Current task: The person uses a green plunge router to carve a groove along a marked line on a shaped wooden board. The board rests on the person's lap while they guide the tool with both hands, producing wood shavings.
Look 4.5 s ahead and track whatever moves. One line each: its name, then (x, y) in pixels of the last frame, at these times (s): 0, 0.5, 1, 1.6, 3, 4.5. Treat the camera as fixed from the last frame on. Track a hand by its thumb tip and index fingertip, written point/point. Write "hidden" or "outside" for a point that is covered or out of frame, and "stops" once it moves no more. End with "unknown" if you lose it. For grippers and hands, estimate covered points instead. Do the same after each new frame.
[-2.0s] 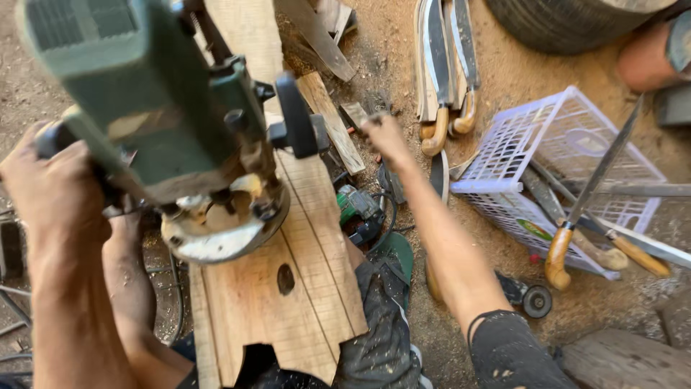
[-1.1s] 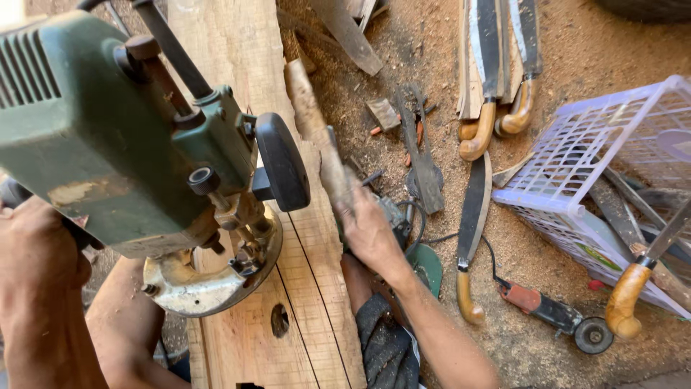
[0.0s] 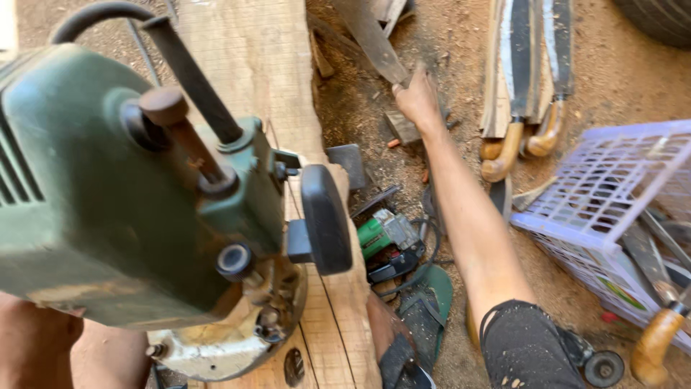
green plunge router: (146, 216) (133, 221) (136, 170) (143, 187) (200, 187) (257, 79)
long gray wood strip: (363, 29) (349, 36) (370, 134) (335, 93) (339, 57) hidden
left hand: (81, 281)/(90, 272) (77, 278)/(86, 269) (79, 236)/(88, 226) (62, 204)/(63, 183) (78, 203)/(70, 194) (146, 75)/(107, 65)
right hand: (394, 80)/(421, 50) (390, 86)/(379, 88) (373, 258)/(379, 217) (343, 225)/(339, 209) (353, 181)/(349, 183) (338, 15)/(340, 20)

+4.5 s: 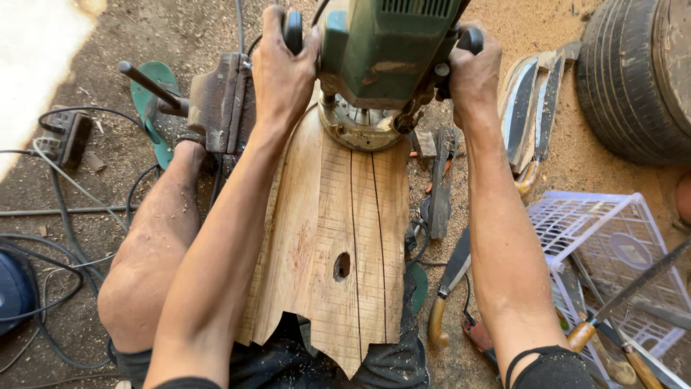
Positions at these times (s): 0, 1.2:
green plunge router: (380, 59) (379, 81)
left hand: (316, 27)/(286, 10) (321, 49)/(293, 13)
right hand: (447, 39)/(446, 43) (449, 65)/(449, 54)

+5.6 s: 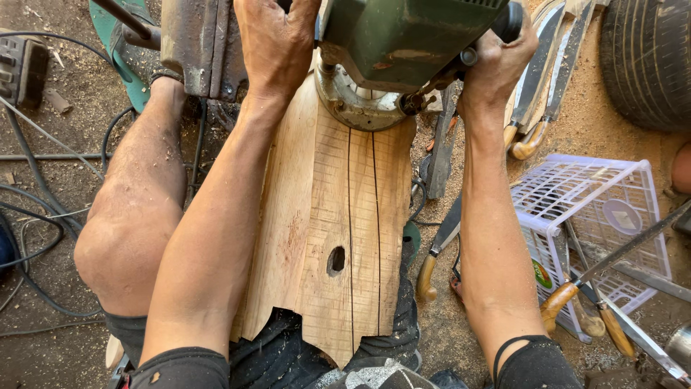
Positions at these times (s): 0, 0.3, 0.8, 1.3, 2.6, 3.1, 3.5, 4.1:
green plunge router: (394, 45) (394, 47) (394, 54) (394, 61) (401, 79) (402, 88) (403, 94) (409, 106)
left hand: outside/(299, 4) outside/(299, 13) outside/(295, 26) outside/(300, 29) (315, 19)/(308, 36) (313, 32)/(310, 21) (314, 40)/(311, 20) (316, 58)/(313, 43)
right hand: (480, 18)/(479, 31) (479, 21)/(477, 33) (479, 30)/(480, 45) (480, 39)/(481, 54) (483, 66)/(480, 71) (482, 79)/(478, 80) (484, 87)/(481, 89) (483, 95)/(479, 100)

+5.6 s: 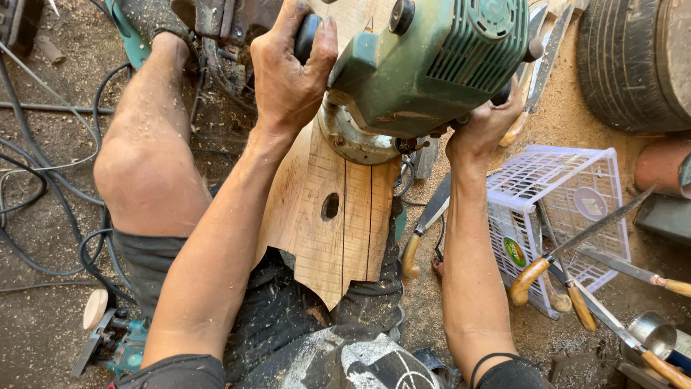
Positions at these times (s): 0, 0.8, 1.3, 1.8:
green plunge router: (408, 83) (394, 23) (394, 0) (396, 23)
left hand: (326, 22)/(323, 21) outside unknown
right hand: (476, 82)/(473, 86) (472, 17)/(475, 28) outside/(477, 1) (475, 17)/(474, 25)

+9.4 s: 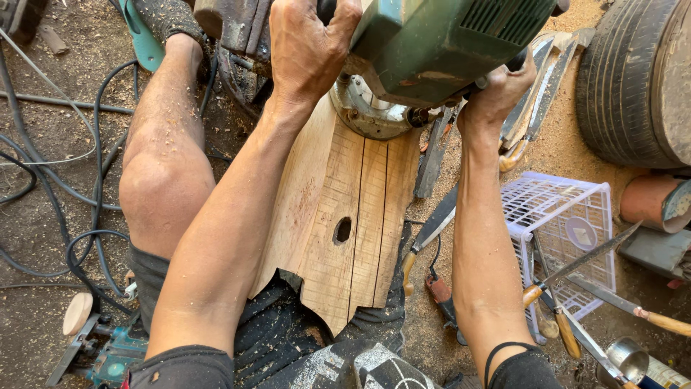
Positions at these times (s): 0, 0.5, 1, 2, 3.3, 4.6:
green plunge router: (417, 56) (418, 62) (418, 68) (417, 76) (417, 93) (408, 80)
left hand: outside/(337, 13) outside/(333, 19) (348, 5)/(329, 32) (346, 17)/(335, 23) (342, 39)/(333, 40) (343, 28)/(328, 47)
right hand: (488, 56)/(489, 61) (486, 63)/(488, 61) (487, 67)/(489, 68) (484, 78)/(487, 78) (486, 92)/(486, 93) (484, 76)/(487, 77)

